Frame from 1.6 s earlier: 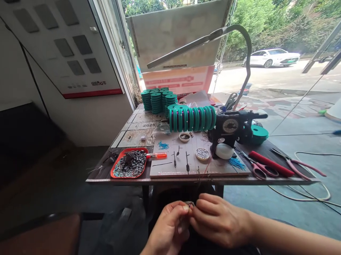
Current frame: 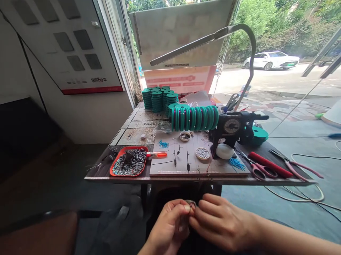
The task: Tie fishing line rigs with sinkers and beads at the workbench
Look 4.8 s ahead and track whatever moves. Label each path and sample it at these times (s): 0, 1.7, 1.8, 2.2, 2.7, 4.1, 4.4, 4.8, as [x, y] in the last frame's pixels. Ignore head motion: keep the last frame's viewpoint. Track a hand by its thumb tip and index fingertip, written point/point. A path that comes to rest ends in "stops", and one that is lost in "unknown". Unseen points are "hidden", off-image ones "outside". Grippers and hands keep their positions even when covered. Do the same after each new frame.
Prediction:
right hand: [203, 228]/[193, 222] [203, 215]/[200, 218] [202, 207]/[200, 215] [203, 211]/[207, 211] [204, 213]/[210, 214] [203, 204]/[205, 214] [201, 203]/[207, 214] [200, 202]/[208, 214]

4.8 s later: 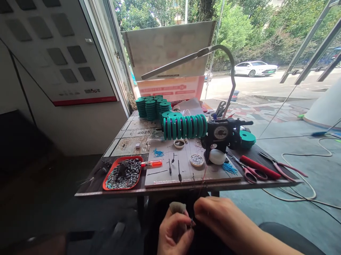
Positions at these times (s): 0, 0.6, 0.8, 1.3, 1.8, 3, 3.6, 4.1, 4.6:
fishing line rig with dark sinker: [180, 178] [187, 177] [180, 177] [184, 176] [185, 176] [181, 177] [190, 178] stops
left hand: [194, 230]/[193, 227] [190, 229]/[193, 228] [186, 222]/[193, 227] [188, 230]/[192, 224] [184, 221]/[187, 221] [193, 225]/[196, 229] [192, 223]/[196, 230] [195, 222]/[199, 230] [195, 224]/[198, 233]
right hand: [195, 212]/[204, 225] [192, 219]/[198, 227] [189, 221]/[194, 230] [190, 220]/[195, 230] [188, 214]/[189, 219] [201, 218]/[194, 221] [196, 220]/[198, 221] [195, 218]/[199, 221] [198, 223]/[198, 223]

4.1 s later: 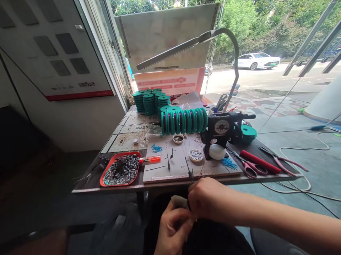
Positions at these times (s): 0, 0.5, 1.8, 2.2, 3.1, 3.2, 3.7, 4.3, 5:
fishing line rig with dark sinker: [190, 175] [188, 174] [189, 174] [189, 174] [188, 174] [188, 174] [187, 172] [176, 174] [183, 175]
left hand: [193, 219]/[197, 227] [193, 221]/[196, 230] [191, 222]/[194, 229] [192, 220]/[195, 225] [190, 220]/[194, 227] [191, 220]/[195, 228] [190, 218]/[193, 225] [190, 221]/[188, 216] [196, 212]/[196, 222]
right hand: [193, 215]/[197, 218] [196, 220]/[195, 221] [196, 223]/[192, 219] [196, 223]/[192, 218] [196, 219]/[192, 217] [196, 220]/[192, 219] [192, 220]/[189, 218] [193, 228]/[195, 232] [202, 210]/[201, 220]

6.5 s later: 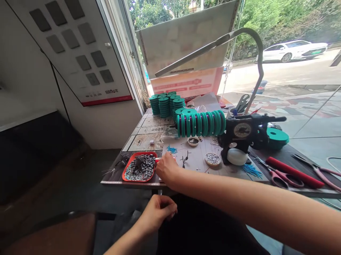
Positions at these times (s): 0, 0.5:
left hand: [183, 206]/[175, 216] [170, 201]/[177, 206]
right hand: [161, 175]/[163, 175] [158, 176]/[167, 182]

